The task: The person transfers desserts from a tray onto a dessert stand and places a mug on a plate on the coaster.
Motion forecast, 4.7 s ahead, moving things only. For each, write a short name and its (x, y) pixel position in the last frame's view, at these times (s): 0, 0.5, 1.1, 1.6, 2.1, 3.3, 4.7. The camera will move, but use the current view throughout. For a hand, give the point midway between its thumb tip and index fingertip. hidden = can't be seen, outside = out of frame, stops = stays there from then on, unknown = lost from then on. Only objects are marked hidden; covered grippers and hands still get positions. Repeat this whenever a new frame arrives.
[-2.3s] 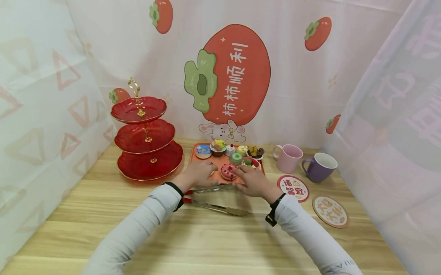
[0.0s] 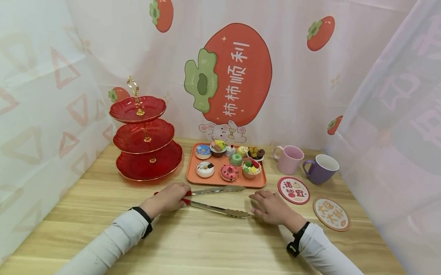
metal tongs with red handles: (208, 199) (209, 199) (208, 196) (207, 190) (202, 184) (198, 179) (197, 179)
left hand: (184, 201) (185, 201) (185, 197) (184, 194) (182, 189) (182, 186) (183, 186)
right hand: (248, 204) (248, 203) (256, 193) (261, 187) (262, 182) stops

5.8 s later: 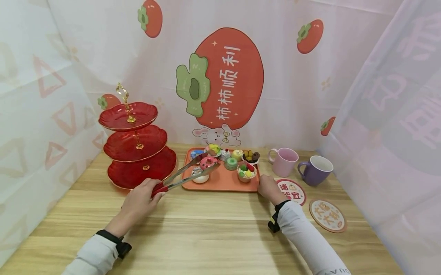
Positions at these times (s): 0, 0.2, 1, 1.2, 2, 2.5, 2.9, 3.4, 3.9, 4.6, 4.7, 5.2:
metal tongs with red handles: (177, 178) (171, 176) (157, 175) (157, 175) (149, 174) (144, 174) (141, 175) (141, 177) (140, 178) (140, 177) (140, 177) (149, 175)
pink donut: (208, 162) (202, 160) (187, 155) (186, 155) (175, 153) (167, 154) (162, 157) stops
left hand: (158, 190) (153, 189) (138, 187) (138, 188) (130, 187) (125, 188) (121, 191) (123, 194) (123, 194) (124, 192) (124, 192) (134, 190)

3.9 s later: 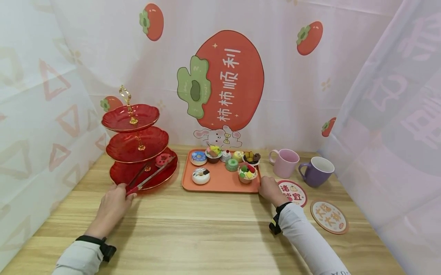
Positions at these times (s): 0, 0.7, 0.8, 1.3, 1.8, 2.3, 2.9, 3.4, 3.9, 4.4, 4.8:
metal tongs with red handles: (142, 179) (142, 178) (142, 178) (151, 176) (161, 177) (170, 173) stops
left hand: (125, 195) (125, 193) (126, 192) (136, 191) (144, 189) (155, 186) (158, 184) (155, 182) stops

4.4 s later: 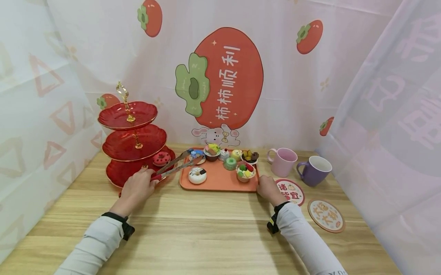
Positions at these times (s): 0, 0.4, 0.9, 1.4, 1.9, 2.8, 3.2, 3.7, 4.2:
metal tongs with red handles: (168, 170) (167, 170) (162, 172) (153, 175) (139, 183) (124, 189) (113, 194) (99, 199) (91, 196)
blue donut: (196, 156) (196, 155) (193, 155) (187, 155) (177, 160) (163, 163) (153, 165) (140, 168) (127, 167)
left hand: (150, 180) (150, 181) (144, 182) (135, 187) (121, 198) (105, 206) (92, 211) (76, 215) (66, 213)

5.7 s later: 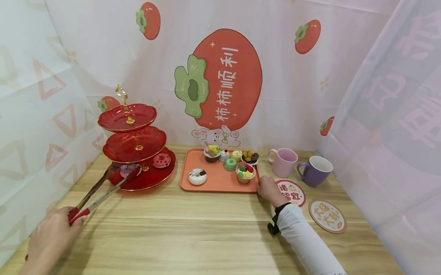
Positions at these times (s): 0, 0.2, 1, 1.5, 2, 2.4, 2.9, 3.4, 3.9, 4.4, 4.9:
metal tongs with red handles: (96, 196) (96, 196) (90, 202) (105, 204) (126, 196) (140, 195) (152, 194) (160, 193) (165, 193) (165, 193) (162, 192)
left hand: (72, 214) (72, 215) (65, 222) (79, 224) (101, 217) (117, 212) (129, 210) (140, 207) (146, 206) stops

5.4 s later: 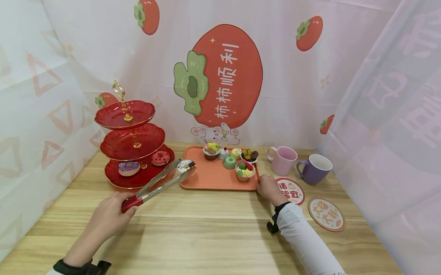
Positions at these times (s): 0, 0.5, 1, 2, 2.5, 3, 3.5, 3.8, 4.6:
metal tongs with red handles: (150, 189) (133, 191) (122, 193) (115, 195) (116, 194) (116, 195) (116, 195) (120, 195) (137, 191)
white donut with chocolate topping: (186, 167) (169, 165) (158, 167) (148, 172) stops
left hand: (130, 204) (112, 208) (98, 211) (90, 214) (92, 214) (92, 214) (93, 214) (97, 215) (114, 211)

